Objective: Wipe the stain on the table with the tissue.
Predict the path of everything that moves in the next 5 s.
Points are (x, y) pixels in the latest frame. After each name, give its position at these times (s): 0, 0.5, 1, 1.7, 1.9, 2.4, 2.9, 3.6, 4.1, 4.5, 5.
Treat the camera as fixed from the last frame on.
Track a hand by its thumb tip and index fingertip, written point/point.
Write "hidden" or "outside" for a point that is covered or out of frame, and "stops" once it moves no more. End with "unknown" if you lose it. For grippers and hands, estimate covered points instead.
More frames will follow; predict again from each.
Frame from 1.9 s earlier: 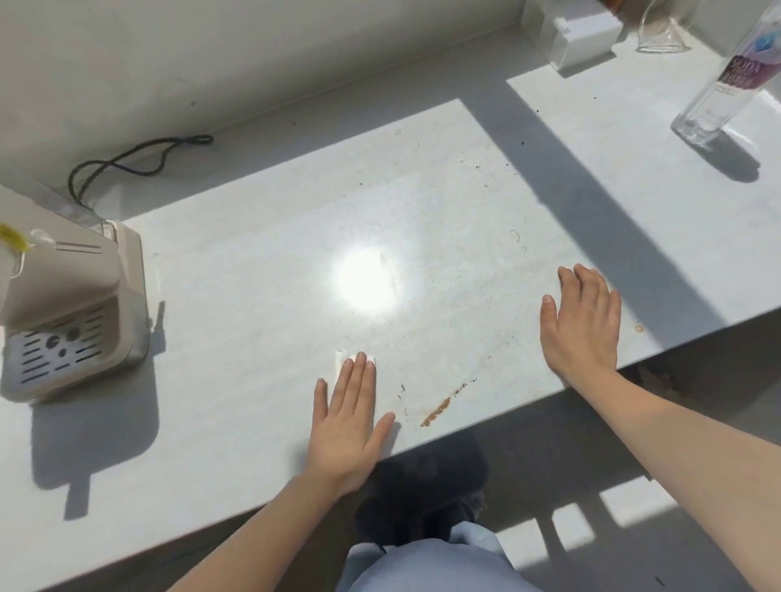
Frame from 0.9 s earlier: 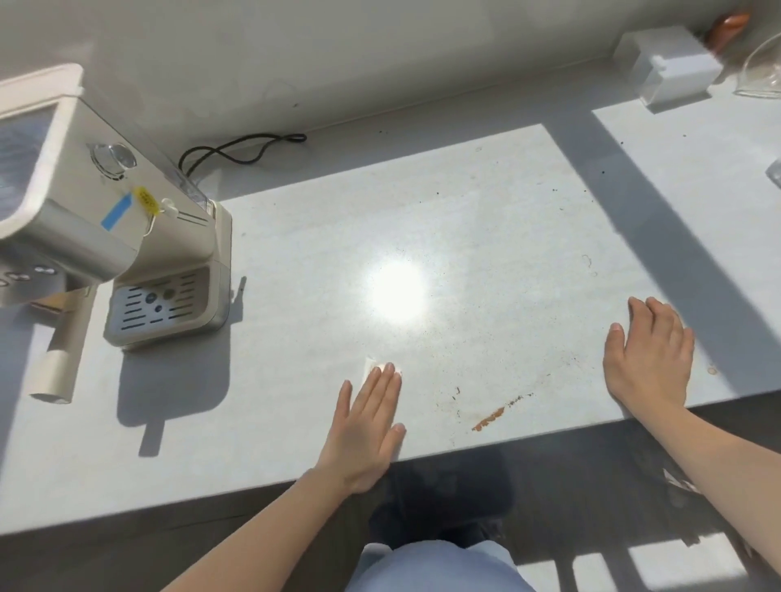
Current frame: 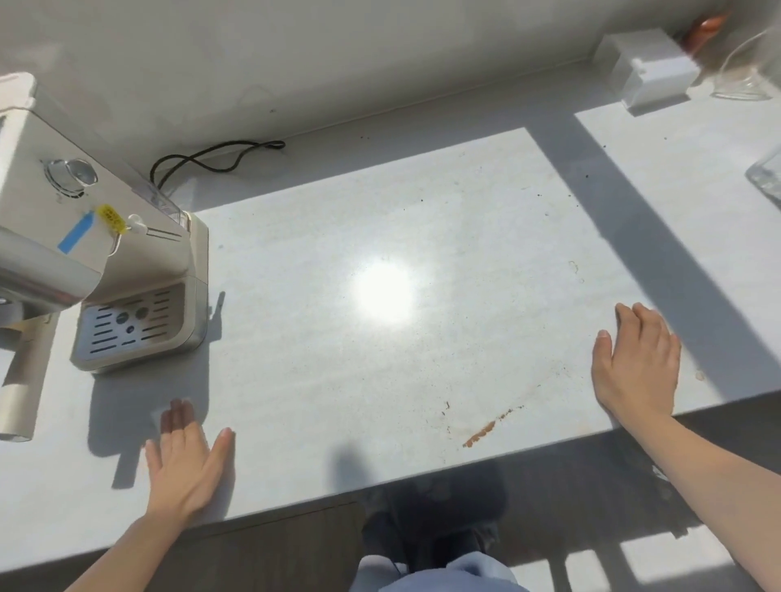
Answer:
white tissue: (326, 330) (360, 293) (545, 249) (602, 338) (591, 356) (543, 395) (522, 406) (477, 392) (541, 333) (538, 368) (511, 410)
left hand: (222, 429)/(188, 408) (401, 329)/(379, 286) (543, 308)/(563, 263) (561, 394)/(624, 366) (546, 410)/(603, 380) (504, 438)/(555, 419) (493, 367)/(512, 331) (366, 346)/(358, 312) stops
right hand: (608, 334)/(627, 314) (617, 336)/(628, 313) (633, 338)/(637, 311) (633, 328)/(657, 303) (633, 328)/(657, 303) (630, 329)/(649, 307) (594, 341)/(584, 315) (481, 368)/(467, 335) (557, 329)/(548, 329) (554, 369)/(547, 366) (522, 402)/(512, 397)

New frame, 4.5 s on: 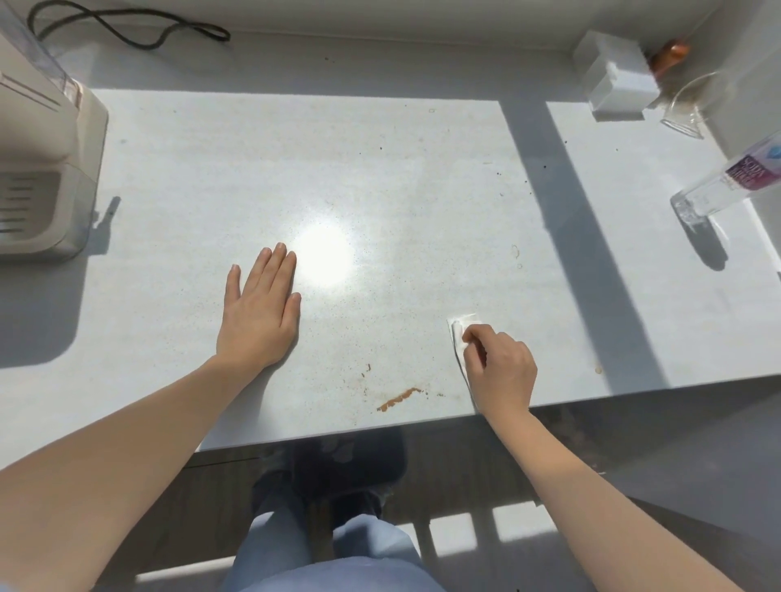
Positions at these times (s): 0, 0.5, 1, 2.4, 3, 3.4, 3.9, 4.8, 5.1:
white tissue: (465, 343) (431, 379) (352, 383) (330, 422) (297, 410) (290, 406) (280, 443) (344, 397) (342, 372)
left hand: (292, 291)/(287, 252) (290, 292)/(285, 251) (290, 292)/(284, 252) (319, 411)/(320, 360) (288, 438)/(284, 372) (232, 427)/(220, 368) (230, 445)/(225, 386) (344, 392)/(344, 386) (345, 379)/(343, 388)
right hand: (478, 346)/(473, 343) (442, 374)/(434, 368) (381, 361)/(370, 352) (326, 433)/(315, 377) (302, 445)/(301, 377) (297, 448)/(290, 387) (302, 432)/(281, 432) (325, 393)/(334, 399) (347, 377)/(346, 365)

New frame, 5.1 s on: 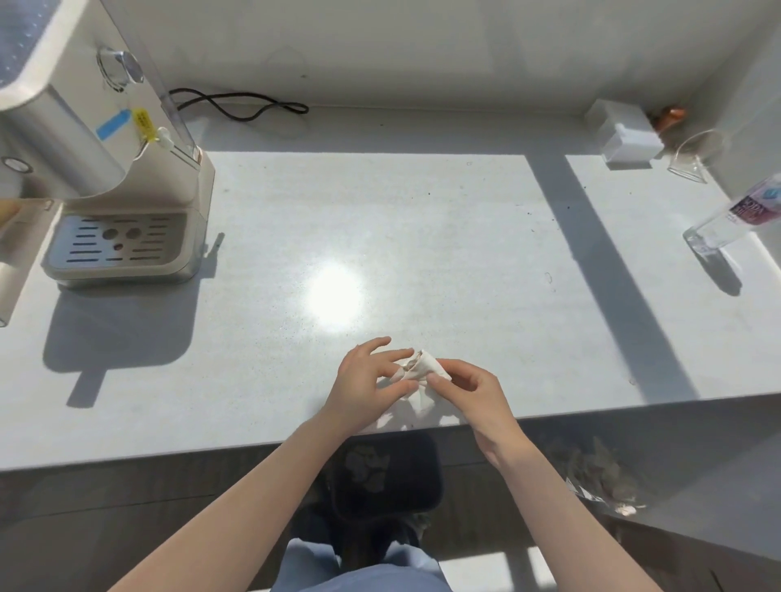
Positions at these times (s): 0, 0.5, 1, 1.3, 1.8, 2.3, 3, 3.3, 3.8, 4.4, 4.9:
white tissue: (421, 367) (435, 374) (485, 351) (342, 400) (512, 379) (385, 377) (383, 382) (561, 380) hidden hidden (434, 399)
left hand: (417, 377)/(414, 387) (413, 366)/(413, 354) (315, 324)/(315, 294) (314, 323)/(314, 293) (313, 324)/(315, 293) (314, 324)/(316, 291) (314, 323)/(315, 292) (314, 324)/(315, 293) (313, 323)/(315, 293) (312, 317)/(309, 286) (310, 322)/(311, 297)
right hand: (422, 374)/(419, 364) (438, 365)/(435, 364) (483, 350)/(495, 361) (348, 407)/(353, 408) (515, 367)/(521, 367) (390, 379)/(387, 377) (382, 348)/(388, 360) (580, 356)/(579, 369) (381, 348)/(390, 357) (424, 260)/(433, 266) (434, 379)/(444, 393)

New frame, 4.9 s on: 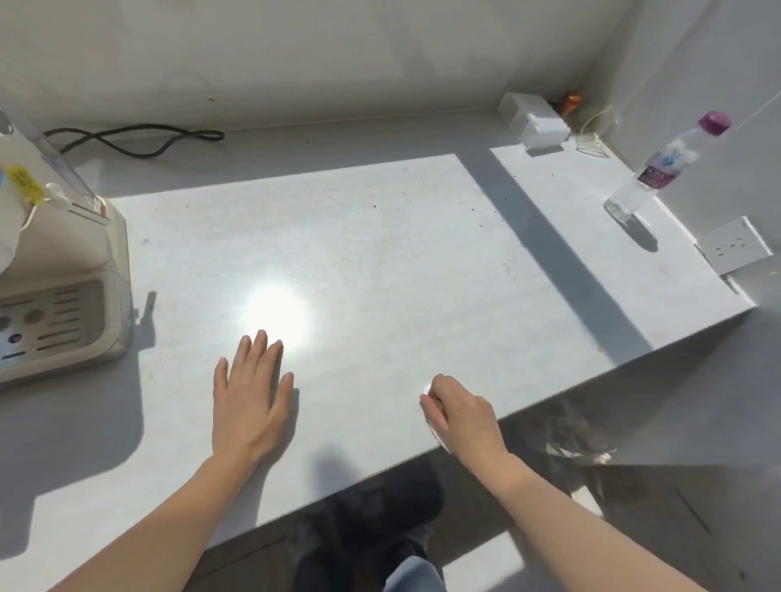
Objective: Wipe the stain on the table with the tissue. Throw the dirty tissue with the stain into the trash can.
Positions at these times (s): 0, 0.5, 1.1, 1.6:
white tissue: (434, 417) (447, 406) (372, 462) (290, 522)
left hand: (286, 372)/(278, 341) (206, 448)/(188, 417) (167, 451)/(127, 424) (248, 535)/(234, 492)
right hand: (430, 397)/(443, 408) (445, 372)/(456, 382) (207, 445)/(224, 442) (265, 514)/(288, 513)

